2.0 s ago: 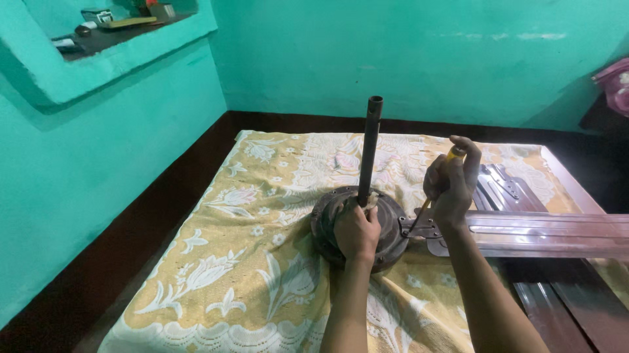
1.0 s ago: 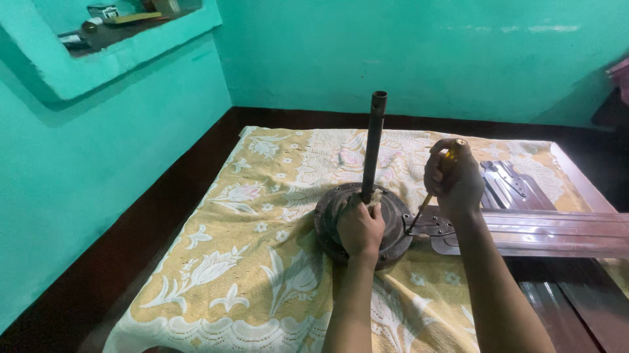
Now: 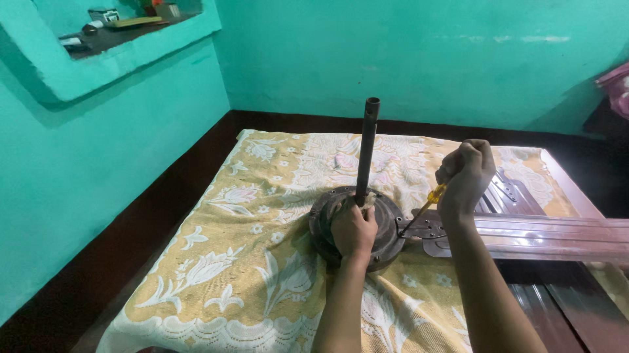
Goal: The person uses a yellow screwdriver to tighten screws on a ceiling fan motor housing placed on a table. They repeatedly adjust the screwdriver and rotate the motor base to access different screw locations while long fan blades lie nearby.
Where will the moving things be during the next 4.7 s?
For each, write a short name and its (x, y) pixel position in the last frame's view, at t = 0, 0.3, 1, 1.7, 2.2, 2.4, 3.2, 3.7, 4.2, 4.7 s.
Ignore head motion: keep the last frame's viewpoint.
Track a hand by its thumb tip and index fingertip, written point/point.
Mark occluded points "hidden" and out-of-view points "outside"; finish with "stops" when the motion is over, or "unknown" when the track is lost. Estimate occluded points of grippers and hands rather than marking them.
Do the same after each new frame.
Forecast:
right hand: (463, 144)/(459, 149) (464, 142)/(457, 149) (470, 143)/(461, 153) (474, 145)/(467, 155) (473, 149)/(465, 159) (472, 150)/(467, 159) (472, 152)/(464, 162) (473, 150)/(465, 160) (464, 150)/(457, 158) (464, 149)/(457, 161)

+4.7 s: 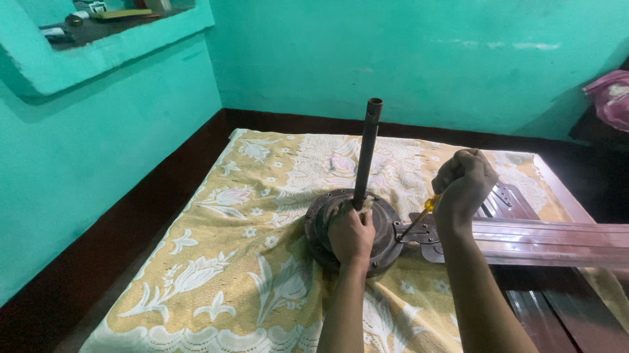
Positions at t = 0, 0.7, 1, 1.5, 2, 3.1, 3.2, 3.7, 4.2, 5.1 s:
yellow screwdriver: (429, 204) (427, 199) (423, 204) (423, 200) (413, 193) (423, 192) (420, 191) (426, 190) (418, 193) (431, 194)
right hand: (464, 155)/(457, 167) (452, 149)/(438, 158) (443, 167)/(436, 154) (442, 161)/(466, 149) (406, 161)/(433, 157) (433, 154)/(434, 142) (421, 154)/(434, 142) (432, 153)/(441, 136) (418, 164)/(432, 152) (456, 149)/(470, 141)

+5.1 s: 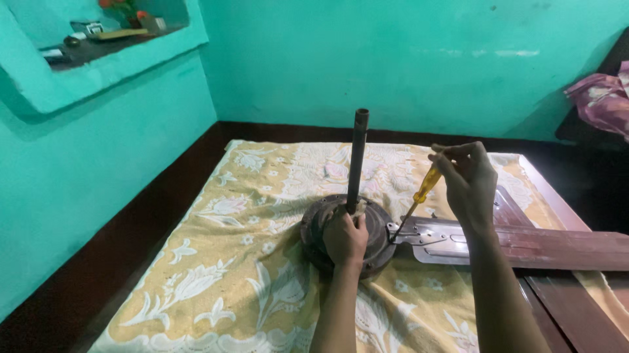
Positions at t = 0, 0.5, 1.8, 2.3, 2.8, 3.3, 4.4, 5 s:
yellow screwdriver: (420, 196) (393, 193) (412, 191) stops
right hand: (441, 152)/(454, 144) (393, 162)/(395, 147) (420, 159)/(426, 140) (426, 160)/(433, 136) (422, 158)/(427, 142) (416, 160)/(426, 146) (413, 157)/(423, 142) (418, 154)/(426, 140)

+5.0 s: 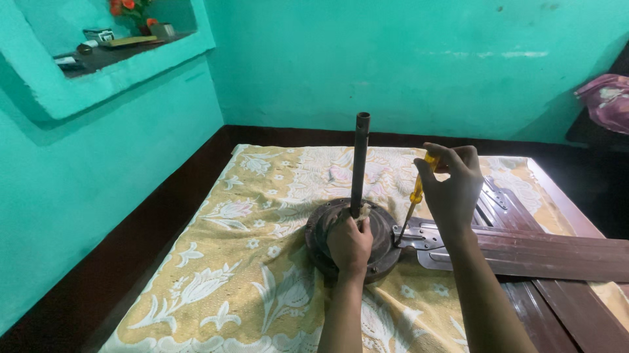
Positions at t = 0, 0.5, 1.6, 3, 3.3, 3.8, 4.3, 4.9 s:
yellow screwdriver: (416, 196) (419, 199) (414, 193) (414, 194) (414, 195) (352, 211) (345, 217) (375, 193)
brown fan blade: (529, 254) (529, 254) (529, 254) (529, 254) (529, 254) (529, 254) (517, 250) (544, 257)
left hand: (367, 217)/(352, 208) (367, 218)/(351, 209) (368, 214)/(353, 208) (367, 216)/(350, 206) (366, 217)/(352, 208) (364, 220)/(353, 227) (364, 218)/(352, 223) (394, 201)/(354, 180)
right hand: (420, 158)/(428, 144) (419, 169)/(433, 150) (420, 162)/(430, 136) (414, 163)/(435, 144) (425, 165)/(425, 148) (393, 221)/(387, 208) (388, 207)/(394, 223) (405, 225)/(398, 216)

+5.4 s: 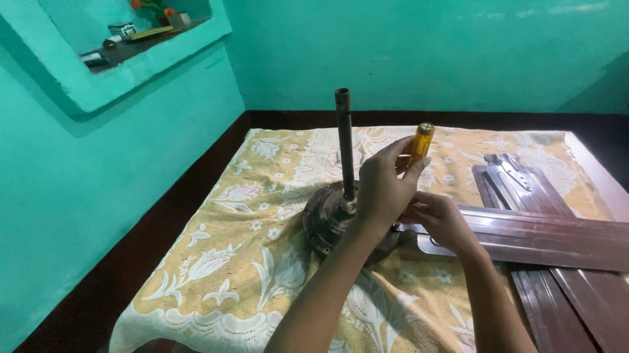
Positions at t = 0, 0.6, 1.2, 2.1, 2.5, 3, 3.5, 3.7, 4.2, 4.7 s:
left hand: (428, 157)/(418, 135) (424, 158)/(412, 143) (427, 157)/(415, 146) (434, 155)/(416, 146) (433, 156)/(414, 146) (434, 163)/(428, 140) (442, 160)/(421, 124) (439, 161)/(422, 143) (436, 163)/(424, 140) (412, 164)/(415, 141)
right hand: (409, 211)/(401, 205) (408, 209)/(402, 202) (408, 210)/(402, 199) (408, 207)/(408, 194) (407, 206)/(407, 192) (411, 204)/(409, 187) (410, 204)/(416, 177) (408, 204)/(417, 173) (409, 205)/(410, 181) (411, 202)/(418, 172)

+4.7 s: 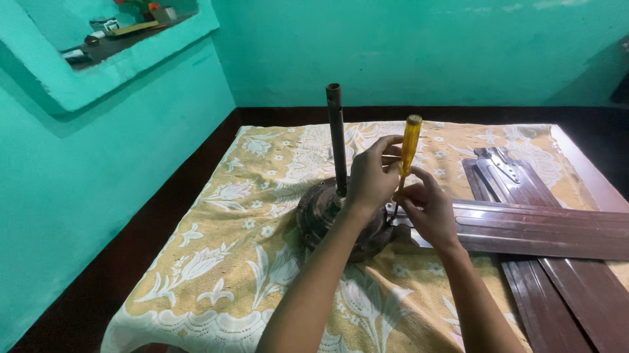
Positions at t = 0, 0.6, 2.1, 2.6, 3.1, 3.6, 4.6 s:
yellow screwdriver: (405, 168) (394, 160) (394, 155) (397, 157) (435, 199) (474, 200) (444, 167)
brown fan blade: (522, 230) (522, 230) (513, 226) (553, 230) (564, 225) (503, 201) (534, 211)
left hand: (400, 161)/(403, 139) (397, 166)/(392, 146) (385, 175)/(385, 188) (396, 181)/(396, 184) (429, 210)/(419, 213) (470, 217)/(470, 229) (432, 196)/(430, 192)
right hand: (399, 200)/(406, 170) (397, 223)/(394, 213) (415, 210)/(424, 194) (441, 205)/(460, 185) (472, 226)/(499, 222) (545, 230)/(544, 218) (444, 189)/(442, 180)

